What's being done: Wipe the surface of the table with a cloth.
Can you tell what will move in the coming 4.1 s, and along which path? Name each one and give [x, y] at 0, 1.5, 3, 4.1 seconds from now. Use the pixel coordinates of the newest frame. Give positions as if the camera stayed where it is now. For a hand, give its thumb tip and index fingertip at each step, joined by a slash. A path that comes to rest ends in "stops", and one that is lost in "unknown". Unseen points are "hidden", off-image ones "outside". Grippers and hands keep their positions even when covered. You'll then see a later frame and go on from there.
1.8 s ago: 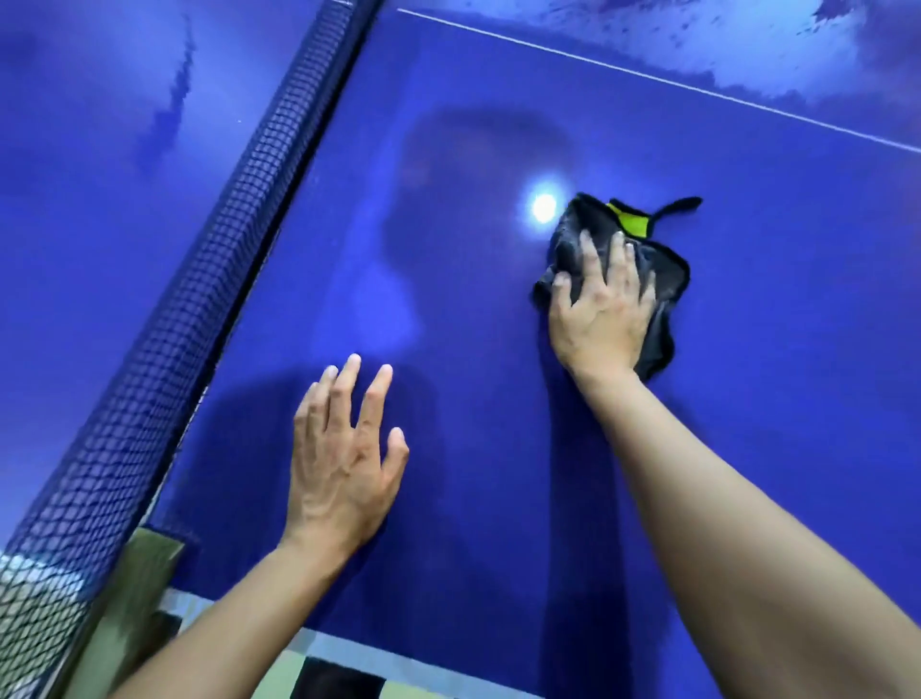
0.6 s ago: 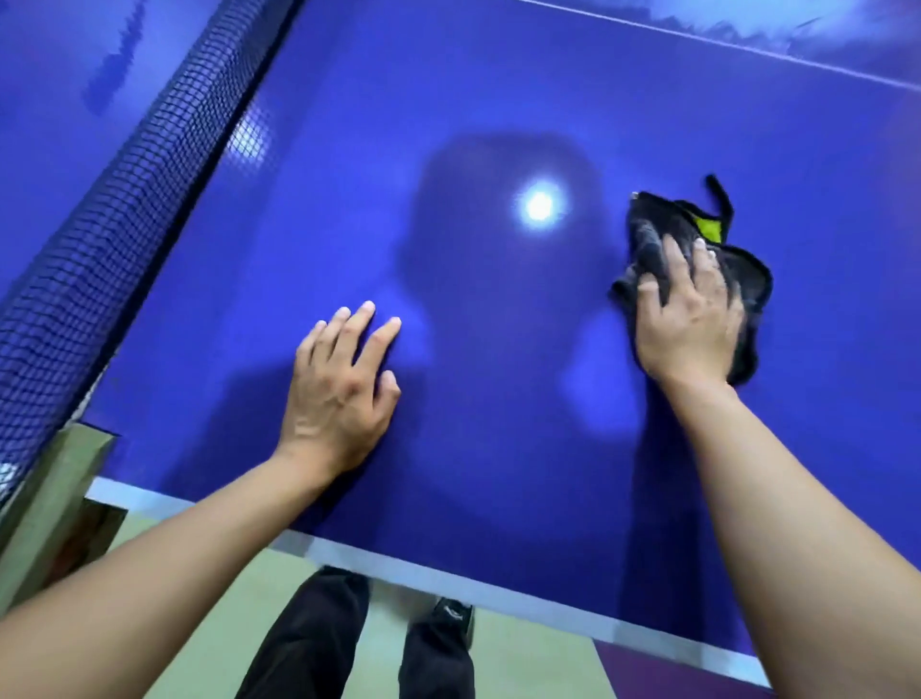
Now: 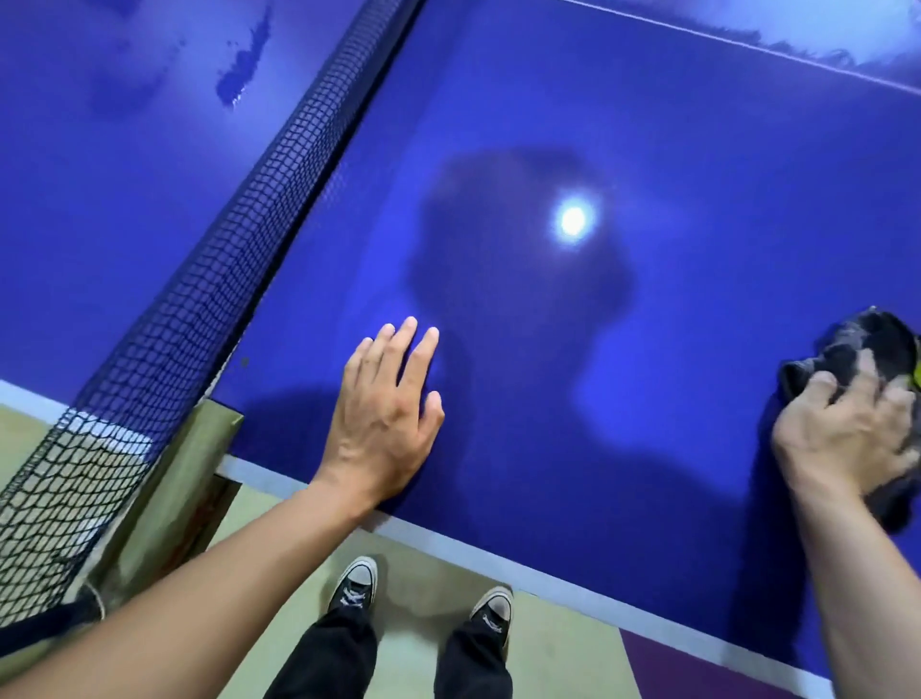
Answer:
dark gray and yellow cloth: [861, 396] outside [637, 557] [859, 421]
left hand: [424, 391]/[420, 338] [320, 482]/[303, 416] [442, 603]/[452, 558] [634, 561]/[637, 494]
right hand: [832, 375]/[872, 360] [917, 594]/outside [591, 569]/[608, 510] [800, 405]/[832, 368]

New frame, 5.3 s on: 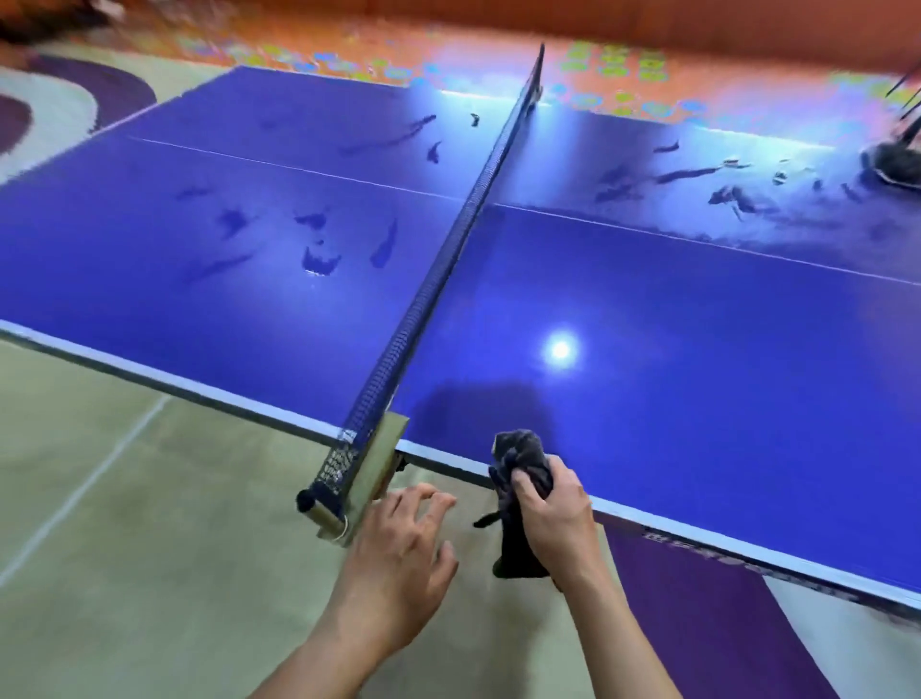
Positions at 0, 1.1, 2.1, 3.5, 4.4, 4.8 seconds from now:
dark gray and yellow cloth: [521, 497] [327, 362] [374, 336] [448, 234] [350, 371] [331, 370]
left hand: [446, 546]/[451, 512] [214, 427]/[226, 425] [316, 317]/[333, 305] [359, 288]/[367, 274] [328, 308]/[334, 295] [303, 311]/[314, 310]
right hand: [515, 472]/[522, 476] [293, 367]/[333, 345] [352, 340]/[372, 315] [431, 230]/[446, 217] [329, 364]/[357, 344] [307, 367]/[330, 343]

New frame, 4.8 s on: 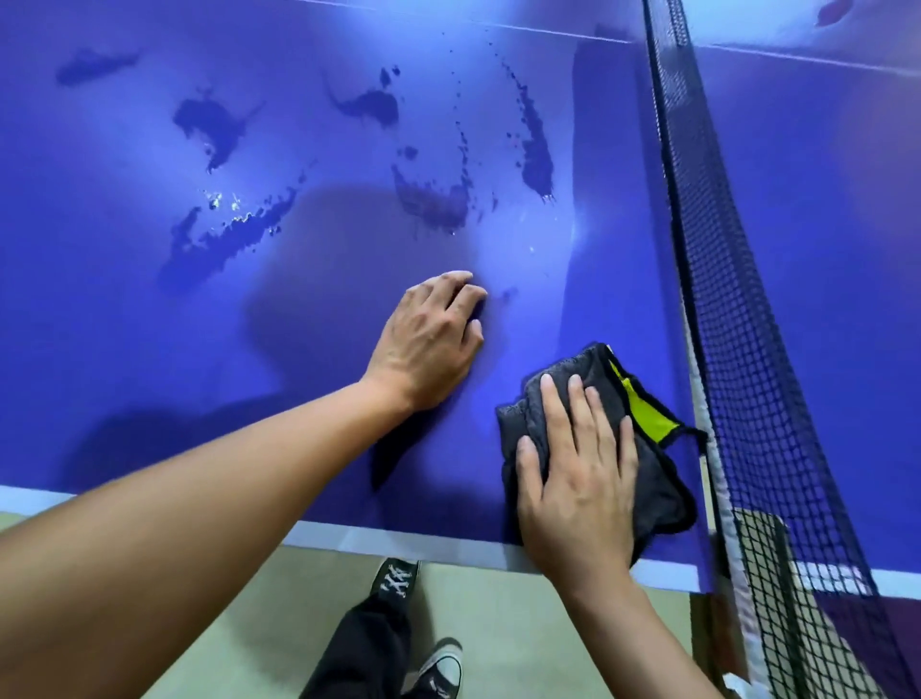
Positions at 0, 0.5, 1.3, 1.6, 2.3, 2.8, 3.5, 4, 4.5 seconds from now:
dark gray and yellow cloth: [594, 447] [560, 229] [566, 35] [558, 32] [491, 220] [462, 443] [408, 372] [422, 192] [459, 98]
left hand: [468, 318]/[467, 304] [400, 162]/[400, 154] [395, 165]/[392, 149] [396, 166]/[394, 151] [394, 162]/[395, 158] [333, 356]/[346, 320] [280, 313]/[303, 304] [301, 140]/[309, 118] [316, 123]/[318, 106]
right hand: [531, 442]/[555, 382] [514, 224]/[536, 186] [529, 23]/[546, 6] [526, 26]/[534, 2] [448, 219]/[461, 178] [402, 442]/[425, 380] [353, 371]/[360, 318] [375, 190]/[390, 155] [418, 81]/[438, 60]

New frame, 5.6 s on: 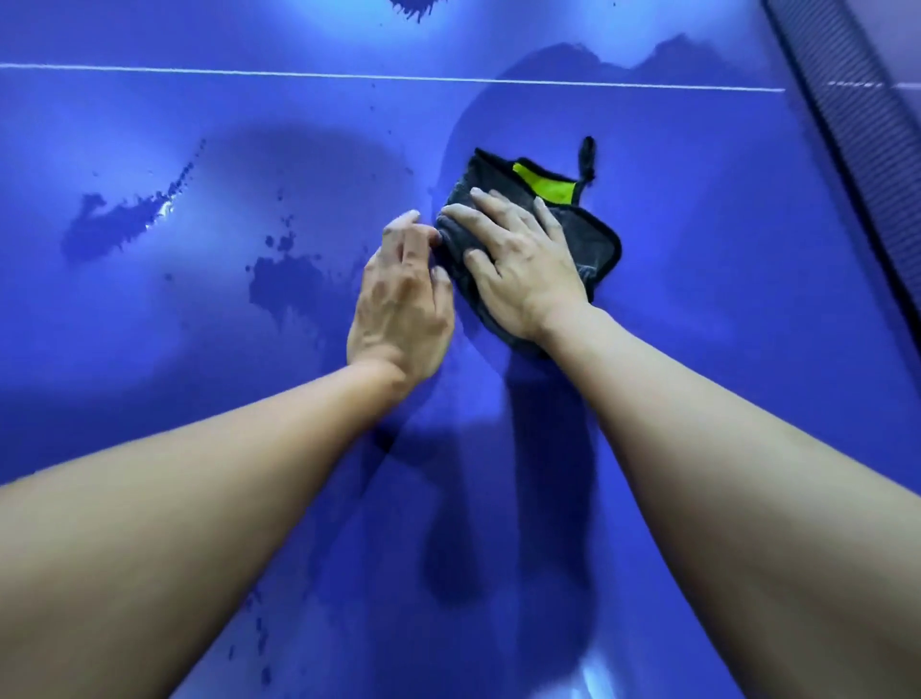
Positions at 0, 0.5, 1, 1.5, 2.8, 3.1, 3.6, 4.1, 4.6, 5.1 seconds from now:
dark gray and yellow cloth: [527, 242] [546, 533] outside outside [446, 84] [350, 183] [314, 500] outside [378, 327] [412, 170]
left hand: [435, 270]/[434, 244] [348, 565]/[369, 511] outside outside/[245, 626] [236, 313]/[233, 273] [222, 298]/[219, 259] [132, 541]/[148, 476] outside/[145, 648] [240, 336]/[249, 293] [297, 201]/[297, 176]
right hand: [475, 249]/[449, 211] [479, 561]/[453, 489] outside outside [403, 83]/[406, 50] [298, 192]/[283, 153] [235, 535]/[222, 458] outside [311, 332]/[312, 274] [358, 168]/[367, 124]

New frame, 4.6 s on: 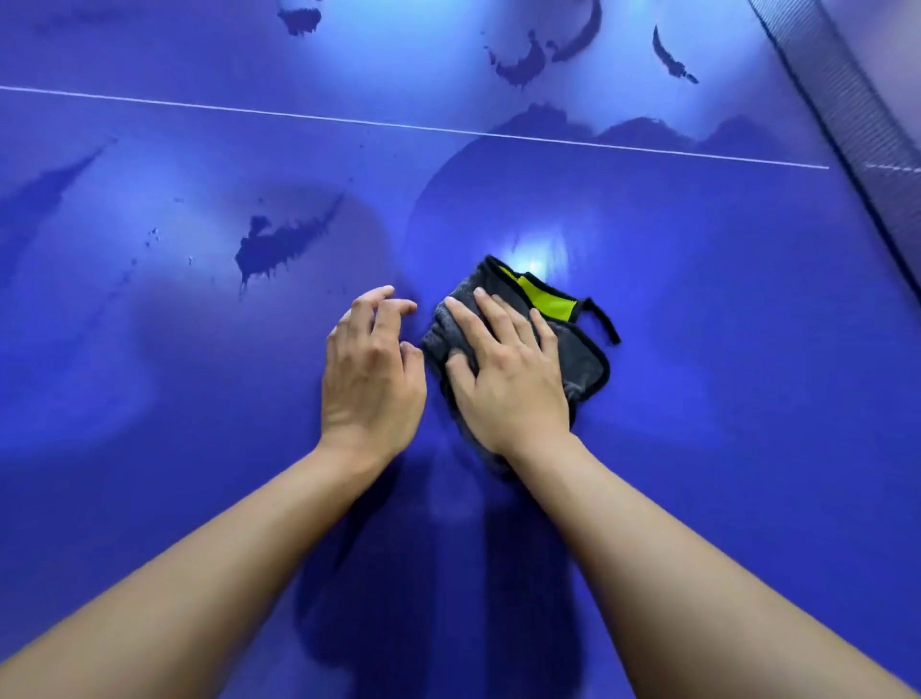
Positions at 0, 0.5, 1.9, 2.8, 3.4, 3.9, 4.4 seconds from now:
dark gray and yellow cloth: [515, 350] [530, 218] [862, 229] [503, 203] [885, 250] [621, 265] [668, 271]
left hand: [399, 350]/[406, 314] [434, 237]/[428, 216] [642, 338]/[615, 315] [559, 413]/[534, 379] [571, 416]/[528, 379] [561, 418]/[530, 381] [560, 418]/[534, 382]
right hand: [458, 351]/[457, 301] [485, 213]/[491, 177] [828, 208]/[846, 196] [464, 206]/[460, 170] [853, 245]/[864, 223] [584, 278]/[572, 235] [639, 284]/[627, 242]

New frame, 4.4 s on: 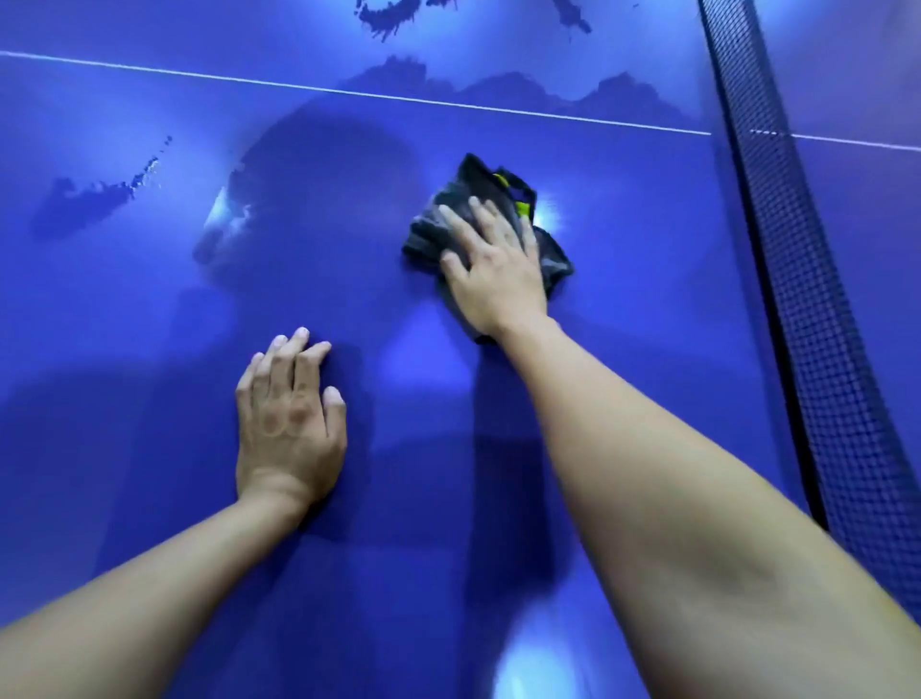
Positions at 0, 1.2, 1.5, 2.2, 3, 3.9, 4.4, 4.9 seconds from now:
dark gray and yellow cloth: [485, 242] [271, 327] [288, 351] [768, 474] [203, 529] outside outside outside
left hand: [326, 389]/[319, 352] [227, 686]/[220, 597] [229, 685]/[223, 596] [222, 687]/[218, 597] outside outside outside outside
right hand: [448, 255]/[448, 210] [219, 356]/[221, 300] [238, 379]/[241, 323] [733, 464]/[761, 426] [153, 577]/[144, 506] [719, 687]/[766, 632] outside/[163, 650] outside/[381, 669]

